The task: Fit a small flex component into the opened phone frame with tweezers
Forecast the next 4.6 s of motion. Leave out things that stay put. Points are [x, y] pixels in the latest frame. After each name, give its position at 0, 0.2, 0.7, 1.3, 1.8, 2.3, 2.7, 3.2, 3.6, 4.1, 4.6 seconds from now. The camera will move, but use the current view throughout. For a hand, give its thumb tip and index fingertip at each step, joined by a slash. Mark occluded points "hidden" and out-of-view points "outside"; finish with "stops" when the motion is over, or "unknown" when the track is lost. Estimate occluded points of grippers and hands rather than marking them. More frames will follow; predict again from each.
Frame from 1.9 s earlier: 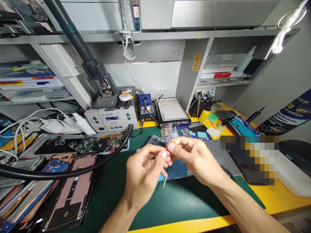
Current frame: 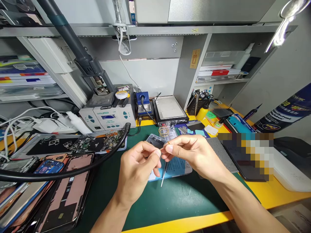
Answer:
small flex cable component: [162, 150] [161, 149] [162, 149] [161, 145] [159, 146] [163, 141] [151, 162] [151, 177] [150, 184] [147, 175] [152, 163]
left hand: [159, 151]/[158, 159] [159, 149]/[158, 157] [161, 150]/[160, 157] [161, 148]/[160, 152] [159, 147]/[163, 151] [164, 143]/[164, 147] [155, 158]/[155, 158] [152, 177]/[149, 167] [155, 189]/[149, 174] [153, 174]/[150, 166] [154, 158]/[155, 156]
right hand: [166, 147]/[164, 153] [165, 149]/[164, 152] [166, 146]/[165, 150] [164, 145]/[162, 152] [159, 147]/[158, 150] [163, 139]/[163, 148] [152, 166]/[153, 171] [149, 183]/[147, 184] [149, 187]/[140, 177] [146, 176]/[144, 177] [152, 175]/[155, 177]

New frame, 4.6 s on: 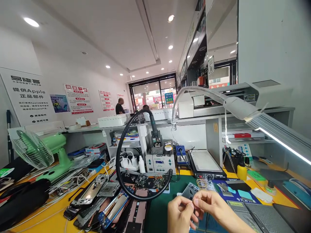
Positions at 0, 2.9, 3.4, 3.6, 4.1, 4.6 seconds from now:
small flex cable component: [192, 201] hidden hidden hidden [187, 177] [191, 180]

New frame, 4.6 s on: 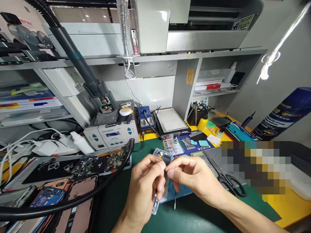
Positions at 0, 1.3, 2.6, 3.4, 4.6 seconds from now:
small flex cable component: [162, 157] [170, 162] [173, 163] [171, 159] [169, 158]
left hand: [165, 161]/[162, 169] [170, 166]/[169, 178] [174, 166]/[175, 166] [172, 164]/[174, 163] [172, 167]/[166, 154]
right hand: [167, 175]/[166, 176] [170, 175]/[175, 180] [171, 171]/[177, 174] [173, 159]/[176, 174] [171, 159]/[169, 163]

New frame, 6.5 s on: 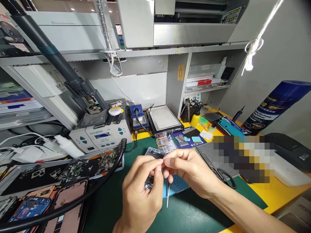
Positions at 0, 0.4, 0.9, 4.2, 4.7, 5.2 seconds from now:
black-handled scissors: [218, 173] [218, 173] [218, 173] [192, 98] [191, 101] [191, 102]
left hand: [157, 167]/[165, 165] [154, 167]/[163, 163] [155, 167]/[164, 165] [147, 155]/[147, 156] [145, 152]/[145, 150] [138, 150]/[139, 147]
right hand: [164, 161]/[162, 167] [164, 161]/[163, 167] [163, 161]/[162, 168] [193, 91]/[195, 87] [192, 97]/[194, 93] unknown

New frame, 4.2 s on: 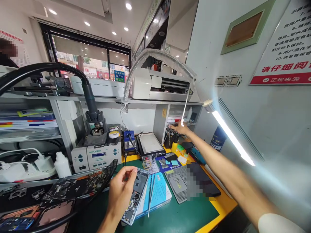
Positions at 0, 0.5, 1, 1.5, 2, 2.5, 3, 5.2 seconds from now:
long metal tweezers: [151, 193] [151, 193] [151, 193] [169, 150] [163, 153] [162, 156] [165, 159] [164, 158]
left hand: [137, 168]/[136, 171] [135, 167]/[135, 167] [130, 166]/[130, 165] [134, 166]/[136, 166] [141, 170]/[142, 173] [143, 170]/[144, 171] [144, 173]/[146, 175] unknown

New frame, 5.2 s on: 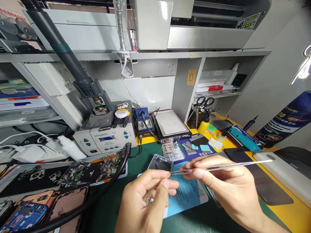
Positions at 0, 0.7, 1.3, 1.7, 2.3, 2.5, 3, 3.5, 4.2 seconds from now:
small flex cable component: hidden hidden [170, 176] [170, 176] [170, 176] [170, 176] [170, 176] [170, 176] [173, 183]
long metal tweezers: [221, 168] [223, 169] [227, 171] [226, 170] [227, 170] [227, 171] [226, 170] [227, 171] [191, 160]
right hand: [191, 170]/[194, 170] [191, 172]/[194, 174] [193, 174]/[195, 176] [194, 174]/[196, 177] [193, 172]/[194, 176] [194, 173]/[195, 176] [192, 171]/[192, 176] [195, 173]/[197, 175] [181, 176]/[175, 179]

